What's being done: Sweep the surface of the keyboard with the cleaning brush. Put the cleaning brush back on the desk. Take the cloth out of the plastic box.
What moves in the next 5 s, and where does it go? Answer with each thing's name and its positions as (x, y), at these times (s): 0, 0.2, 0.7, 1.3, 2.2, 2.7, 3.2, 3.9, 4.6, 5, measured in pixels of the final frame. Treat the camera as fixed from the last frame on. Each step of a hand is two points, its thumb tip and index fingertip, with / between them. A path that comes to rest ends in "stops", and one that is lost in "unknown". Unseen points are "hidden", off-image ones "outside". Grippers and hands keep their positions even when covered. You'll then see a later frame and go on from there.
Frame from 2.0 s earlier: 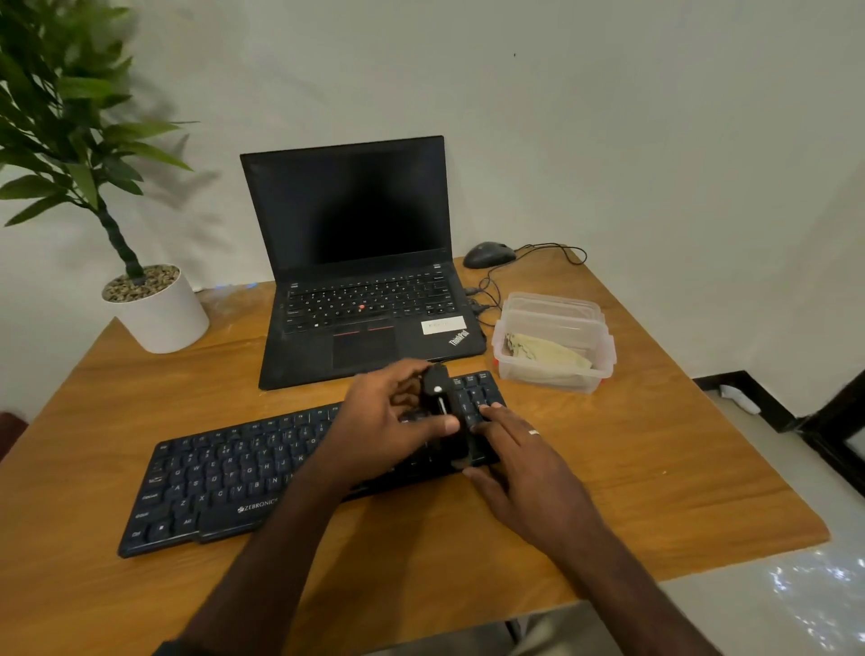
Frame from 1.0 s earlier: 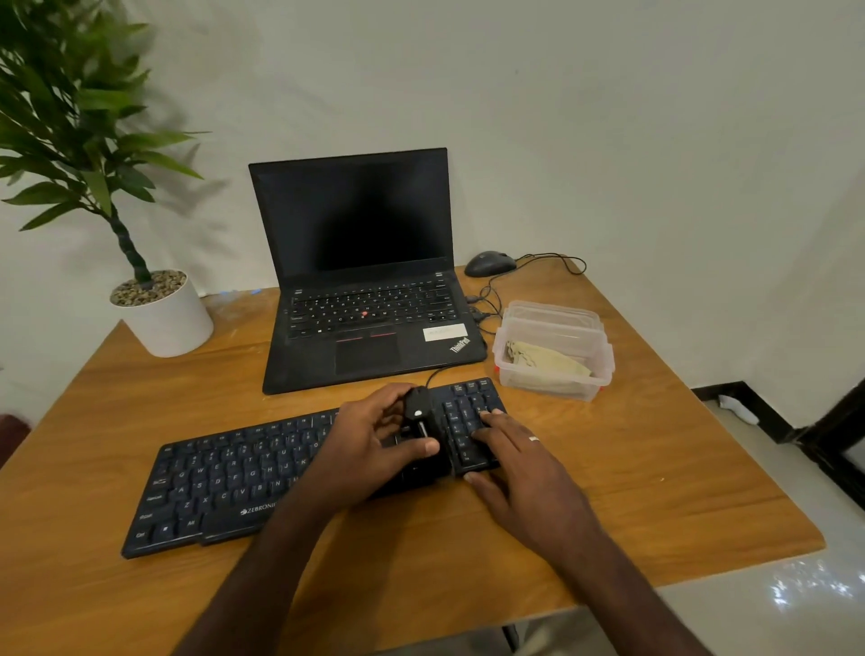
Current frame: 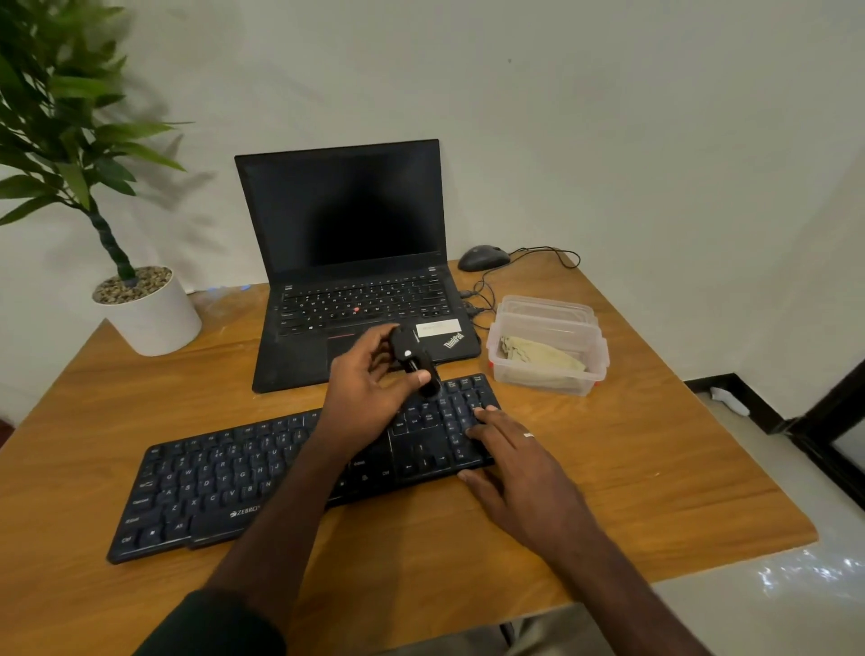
black cleaning brush: (415, 361) (430, 385) (400, 422) (373, 432) (479, 369) (585, 454) stops
beige cloth: (541, 356) (541, 356) (541, 356) (541, 356) (541, 356) (541, 356) (541, 356) (526, 327) (465, 368) (437, 398)
left hand: (425, 383)/(413, 334) (441, 407)/(437, 355) (396, 431)/(387, 381) (373, 452)/(374, 394) (481, 387)/(461, 340) (560, 468)/(562, 417) (526, 348)/(518, 336) (490, 325)/(484, 316) (445, 347)/(464, 336) (414, 344)/(452, 362)
right hand: (460, 473)/(468, 428) (460, 471)/(468, 427) (460, 471)/(465, 423) (460, 471)/(467, 425) (523, 438)/(521, 421) (617, 414)/(612, 405) (558, 335)/(556, 324) (522, 337)/(537, 309) (495, 351)/(503, 331) (458, 376)/(461, 332)

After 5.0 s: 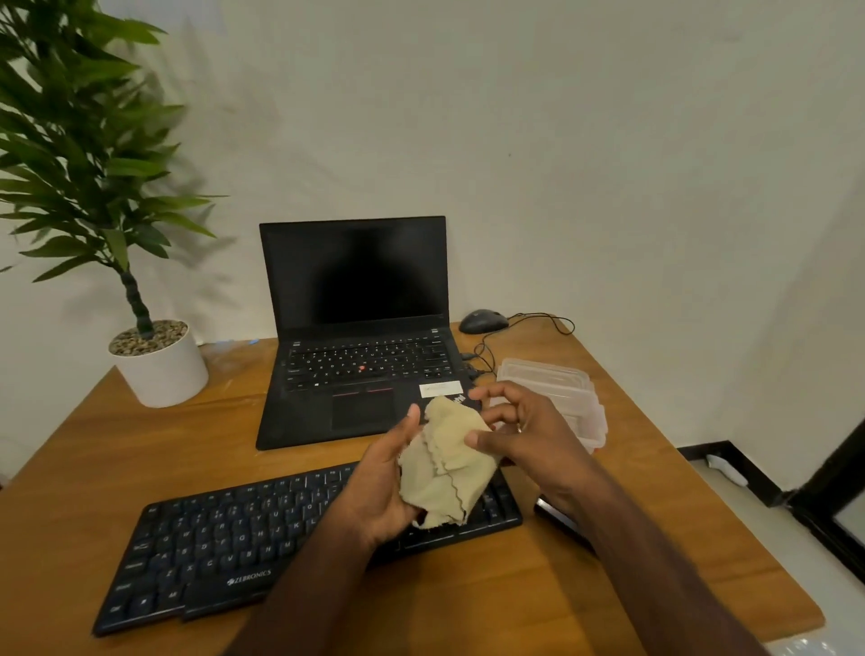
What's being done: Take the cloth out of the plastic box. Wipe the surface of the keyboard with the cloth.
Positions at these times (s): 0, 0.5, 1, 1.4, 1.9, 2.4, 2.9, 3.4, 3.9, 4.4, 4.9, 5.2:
beige cloth: (446, 463) (179, 486) (186, 520) (265, 503) (220, 457) (390, 476) (249, 462) (317, 469) (446, 452) (430, 454) (406, 463) (450, 423)
left hand: (425, 408)/(460, 426) (198, 473)/(201, 465) (202, 529)/(200, 484) (282, 508)/(284, 470) (233, 447)/(239, 477) (391, 471)/(396, 460) (236, 464)/(251, 433) (311, 485)/(325, 415) (447, 468)/(467, 441) (425, 469)/(452, 450) (396, 464)/(420, 448) (443, 422)/(460, 404)
right hand: (467, 441)/(470, 398) (338, 525)/(340, 481) (350, 582)/(342, 531) (352, 583)/(342, 531) (405, 569)/(397, 518) (411, 564)/(398, 518) (448, 557)/(441, 507) (450, 556)/(444, 507) (449, 553)/(447, 500) (445, 554)/(442, 495) (442, 554)/(434, 493) (444, 556)/(435, 498)

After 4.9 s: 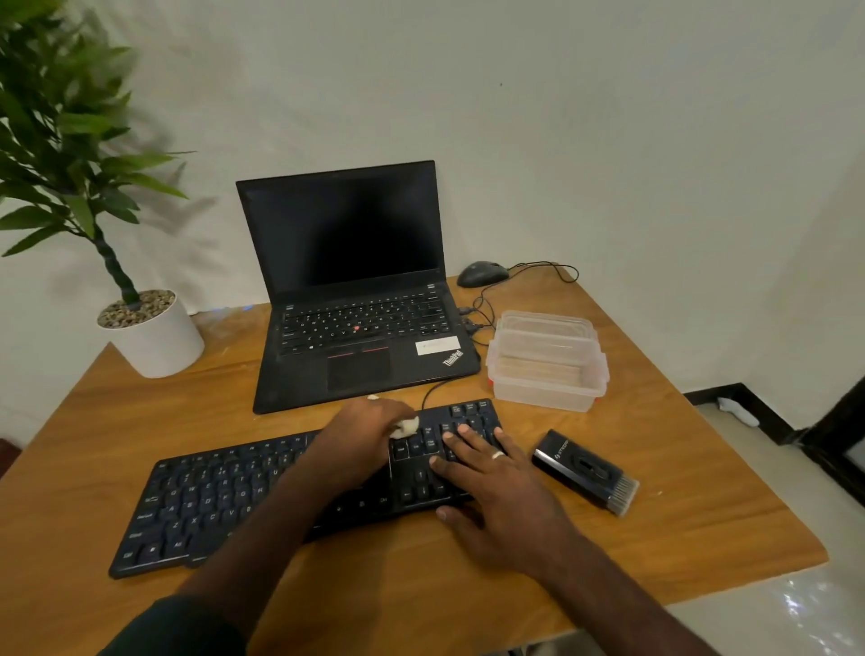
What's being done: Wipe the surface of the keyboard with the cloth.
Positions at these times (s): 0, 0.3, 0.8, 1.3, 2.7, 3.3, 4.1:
beige cloth: (399, 421) (442, 379) (439, 402) (423, 410) (213, 470) (299, 461) (350, 443)
left hand: (390, 422)/(414, 405) (435, 378)/(452, 360) (423, 411)/(445, 399) (405, 423)/(432, 413) (195, 456)/(198, 424) (327, 463)/(334, 432) (376, 455)/(386, 424)
right hand: (437, 507)/(428, 449) (439, 509)/(430, 454) (436, 506)/(427, 451) (436, 506)/(427, 454) (353, 536)/(348, 482) (353, 536)/(345, 482) (398, 525)/(385, 478)

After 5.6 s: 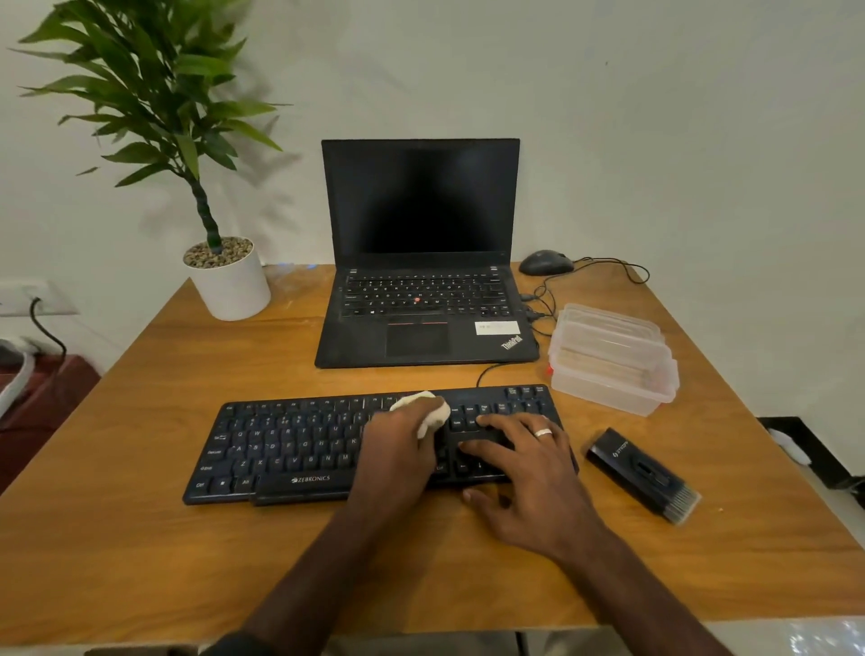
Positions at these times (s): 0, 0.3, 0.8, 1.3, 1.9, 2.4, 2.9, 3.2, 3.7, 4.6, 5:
beige cloth: (423, 411) (372, 376) (436, 399) (436, 390) (493, 399) (542, 416) (419, 370) (494, 408) (496, 406) (208, 439) (241, 438)
left hand: (427, 418)/(438, 395) (367, 366)/(365, 346) (467, 412)/(470, 399) (431, 363)/(437, 351) (505, 401)/(521, 391) (544, 440)/(566, 420) (402, 380)/(432, 362) (472, 427)/(507, 412) (482, 427)/(510, 408) (206, 456)/(199, 418) (267, 472)/(274, 433)
right hand: (463, 496)/(463, 445) (480, 486)/(479, 430) (474, 487)/(471, 458) (477, 484)/(477, 452) (515, 491)/(500, 466) (517, 486)/(490, 469) (514, 493)/(492, 465) (517, 496)/(494, 468) (519, 487)/(497, 465) (465, 477)/(455, 441) (453, 482)/(462, 443)

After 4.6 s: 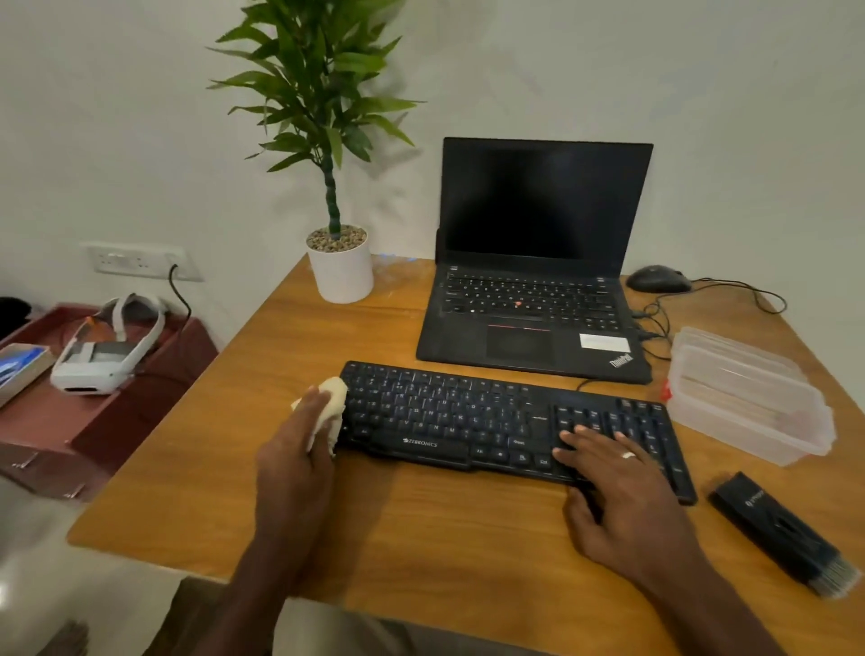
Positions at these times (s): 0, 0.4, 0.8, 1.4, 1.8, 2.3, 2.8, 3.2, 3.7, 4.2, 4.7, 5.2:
beige cloth: (326, 411) (351, 415) (504, 438) (442, 435) (459, 430) (423, 436) (547, 434) (503, 433) (568, 437) (535, 434) (587, 463) (409, 385)
left hand: (324, 427)/(320, 391) (370, 451)/(379, 416) (539, 474)/(549, 441) (462, 473)/(480, 442) (445, 417)/(449, 397) (452, 479)/(467, 433) (543, 432)/(558, 402) (534, 463)/(551, 430) (551, 424)/(565, 402) (577, 462)/(585, 416) (617, 488)/(644, 483) (400, 380)/(403, 359)
right hand: (569, 495)/(557, 455) (554, 496)/(564, 457) (563, 487)/(579, 446) (554, 496)/(566, 455) (533, 491)/(548, 445) (603, 496)/(615, 437) (590, 483)/(602, 424) (576, 483)/(604, 414) (612, 501)/(620, 411) (599, 492)/(609, 410) (598, 494)/(609, 414) (587, 489)/(583, 426)

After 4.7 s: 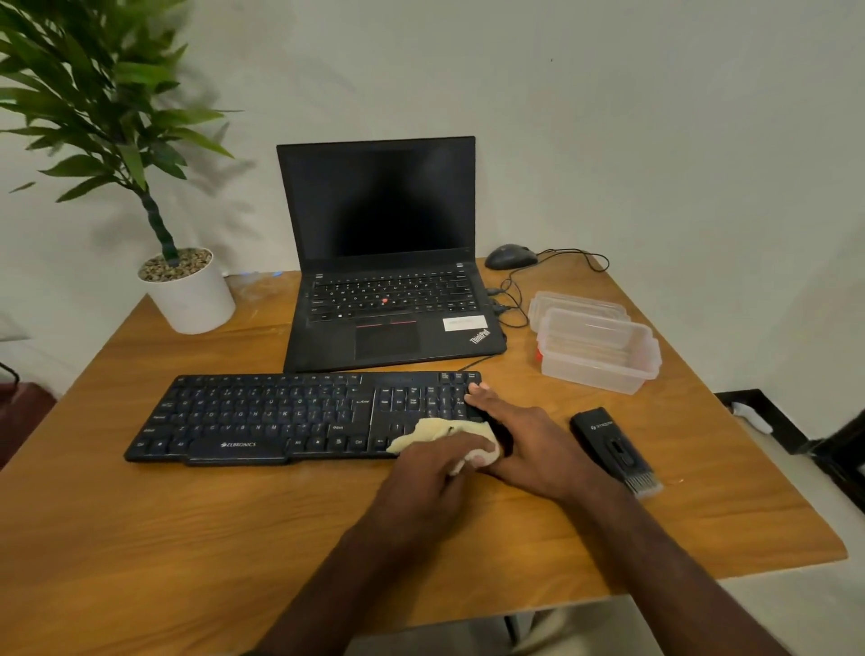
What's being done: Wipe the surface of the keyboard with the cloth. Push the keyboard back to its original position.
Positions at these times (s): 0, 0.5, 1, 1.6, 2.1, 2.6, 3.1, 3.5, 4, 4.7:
black cleaning brush: (616, 450) (616, 450) (616, 450) (616, 450) (616, 450) (616, 450) (604, 442) (623, 446) (643, 463) (643, 463)
beige cloth: (446, 438) (263, 406) (370, 434) (357, 394) (384, 398) (401, 410) (534, 430) (552, 435) (572, 448) (572, 448)
black keyboard: (312, 417) (312, 417) (312, 417) (312, 417) (312, 417) (312, 417) (312, 417) (312, 417) (312, 417) (314, 435)
left hand: (472, 454)/(493, 444) (244, 403)/(248, 381) (402, 442)/(418, 423) (341, 388)/(353, 369) (373, 385)/(386, 382) (381, 388)/(404, 389) (561, 420)/(571, 415) (605, 462)/(619, 465) (314, 404)/(299, 388) (202, 408)/(197, 429)
right hand: (465, 464)/(467, 388) (455, 462)/(445, 405) (450, 457)/(445, 408) (452, 454)/(445, 406) (450, 453)/(443, 406) (452, 455)/(450, 405) (598, 420)/(592, 412) (624, 427)/(613, 425) (501, 417)/(495, 400) (493, 406)/(506, 379)

